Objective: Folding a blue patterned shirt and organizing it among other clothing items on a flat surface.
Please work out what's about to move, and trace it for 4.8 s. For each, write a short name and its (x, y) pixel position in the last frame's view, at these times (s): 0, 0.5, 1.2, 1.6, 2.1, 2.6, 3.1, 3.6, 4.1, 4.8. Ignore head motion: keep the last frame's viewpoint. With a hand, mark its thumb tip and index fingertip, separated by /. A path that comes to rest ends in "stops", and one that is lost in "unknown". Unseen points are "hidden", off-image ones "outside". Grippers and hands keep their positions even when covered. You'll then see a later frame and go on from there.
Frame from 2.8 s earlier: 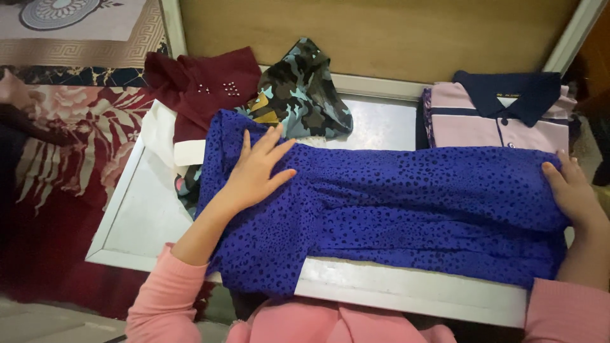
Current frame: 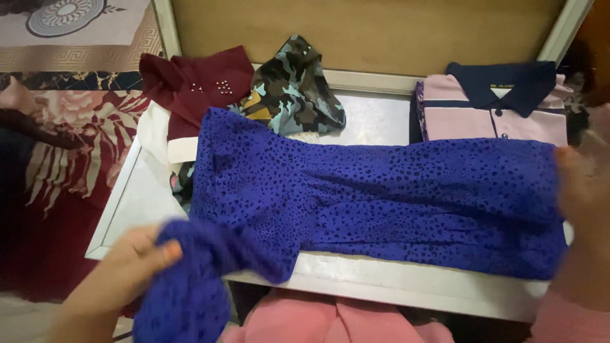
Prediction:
left hand: (182, 250)/(192, 252) (294, 223)/(297, 216) (258, 219)/(258, 189) (239, 190)/(245, 187) (245, 165)/(248, 159) (334, 220)/(325, 166) (333, 230)/(327, 164) (321, 175)/(323, 161) (215, 118)/(210, 123) (275, 155)/(283, 141)
right hand: (565, 146)/(587, 128) (334, 278)/(328, 279) (598, 231)/(574, 238) (525, 209)/(543, 172) (545, 194)/(567, 167) (380, 208)/(379, 175) (476, 175)/(493, 140) (527, 150)/(544, 125) (464, 164)/(469, 137) (506, 152)/(533, 120)

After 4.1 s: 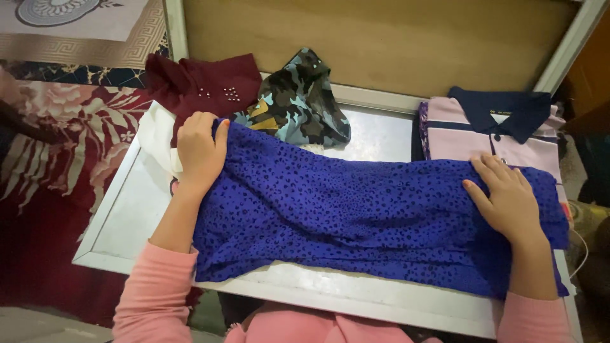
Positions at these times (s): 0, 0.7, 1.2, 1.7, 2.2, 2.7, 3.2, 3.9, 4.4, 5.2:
blue patterned shirt: (374, 214) (375, 214) (374, 216) (375, 220) (375, 220) (375, 220) (375, 220) (383, 228) (390, 228) (326, 208)
left hand: (224, 122)/(218, 127) (285, 165)/(294, 151) (317, 228)/(310, 228) (319, 225)/(319, 180) (318, 225)/(314, 179) (312, 221)/(309, 179) (510, 216)/(508, 185) (512, 210)/(508, 177) (517, 205)/(549, 191) (371, 159)/(373, 153)
right hand: (467, 185)/(473, 159) (509, 177)/(536, 148) (476, 186)/(490, 158) (482, 201)/(497, 167) (513, 197)/(543, 164) (529, 256)/(592, 232) (522, 261)/(546, 264) (525, 267)/(560, 258) (538, 272)/(558, 278) (374, 258)/(377, 219)

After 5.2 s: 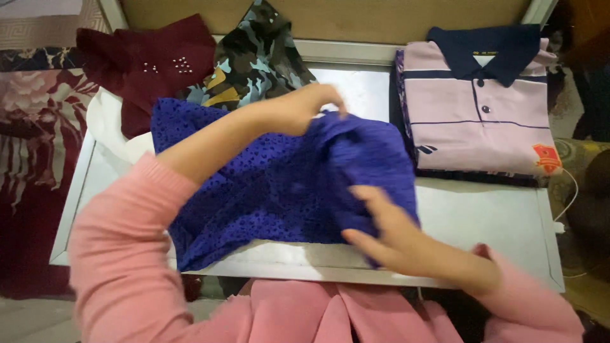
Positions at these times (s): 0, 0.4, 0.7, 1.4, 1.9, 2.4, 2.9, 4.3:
blue patterned shirt: (295, 186) (283, 192) stops
left hand: (339, 127)/(342, 120) (295, 144)/(294, 140) (284, 138)/(283, 128) (284, 117)/(287, 129) (317, 179)/(316, 161) (324, 219)/(313, 175) (331, 209)/(319, 150) (336, 210)/(321, 150)
right hand: (348, 234)/(349, 192) (322, 225)/(313, 201) (340, 210)/(331, 184) (379, 125)/(381, 120) (377, 163)/(378, 136) (354, 227)/(347, 182) (317, 204)/(314, 160) (325, 223)/(321, 174)

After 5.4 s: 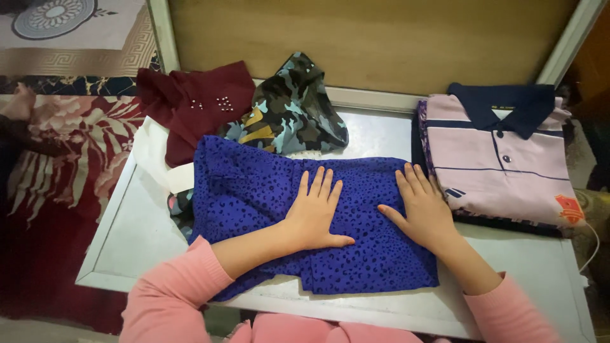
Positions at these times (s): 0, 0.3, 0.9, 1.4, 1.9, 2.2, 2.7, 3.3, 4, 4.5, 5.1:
left hand: (353, 242)/(340, 183) (350, 243)/(339, 182) (352, 242)/(339, 183) (350, 242)/(339, 183) (350, 240)/(340, 181) (351, 240)/(342, 183) (340, 217)/(344, 184) (342, 215)/(343, 184) (352, 274)/(361, 212) (337, 287)/(363, 213) (386, 193)/(398, 161)
right hand: (380, 209)/(397, 174) (354, 243)/(349, 200) (373, 220)/(378, 179) (357, 242)/(357, 198) (364, 229)/(367, 188) (387, 205)/(395, 170) (344, 272)/(338, 223) (343, 286)/(339, 223) (343, 284)/(342, 226) (382, 272)/(378, 231) (398, 245)/(402, 207)

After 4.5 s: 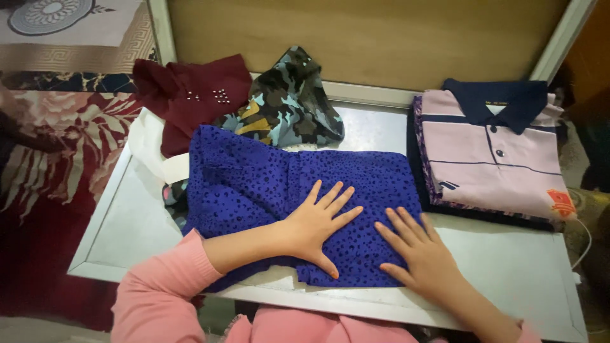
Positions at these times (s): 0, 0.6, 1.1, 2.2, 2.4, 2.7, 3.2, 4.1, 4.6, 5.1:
blue patterned shirt: (303, 211) (303, 211) (303, 211) (303, 211) (303, 211) (303, 211) (301, 208) (402, 184) (350, 183) (324, 199)
left hand: (335, 281)/(361, 207) (384, 188)/(395, 156) (383, 183)/(391, 153) (383, 184)/(390, 154) (383, 183)/(390, 154) (383, 184)/(392, 160) (373, 170)/(387, 149) (442, 94)/(475, 70) (345, 101)/(351, 100) (306, 133)/(309, 114)
right hand: (380, 266)/(376, 225) (395, 238)/(400, 201) (375, 233)/(376, 191) (375, 235)/(374, 193) (375, 235)/(375, 193) (377, 233)/(378, 193) (395, 240)/(426, 241) (517, 209)/(530, 182) (341, 234)/(334, 219) (327, 224)/(321, 196)

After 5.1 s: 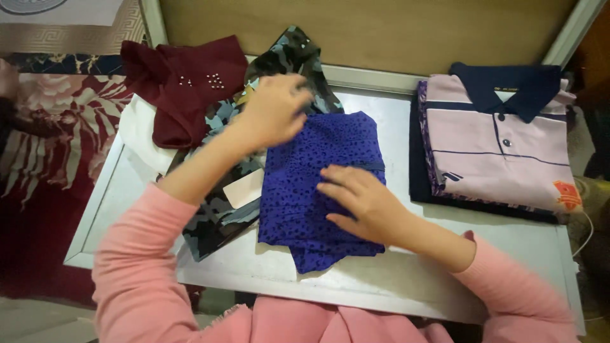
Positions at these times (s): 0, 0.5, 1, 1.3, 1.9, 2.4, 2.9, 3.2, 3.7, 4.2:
blue patterned shirt: (322, 189) (330, 185) (330, 187) (332, 187) (359, 101) (346, 197) (347, 196) (342, 195) (341, 197) (338, 191)
left hand: (305, 119)/(308, 99) (334, 162)/(339, 133) (371, 154)/(365, 125) (368, 149)/(360, 131) (325, 98)/(334, 40) (293, 250)/(315, 237) (299, 192)/(281, 196) (278, 185)/(274, 195) (288, 192)/(267, 171) (288, 207)/(285, 178)
right hand: (325, 214)/(319, 186) (357, 219)/(351, 186) (367, 215)/(398, 212) (367, 223)/(389, 195) (459, 124)/(442, 104) (399, 261)/(383, 228) (404, 182)/(428, 187) (404, 170)/(407, 173) (385, 171)/(404, 137) (396, 161)/(393, 141)

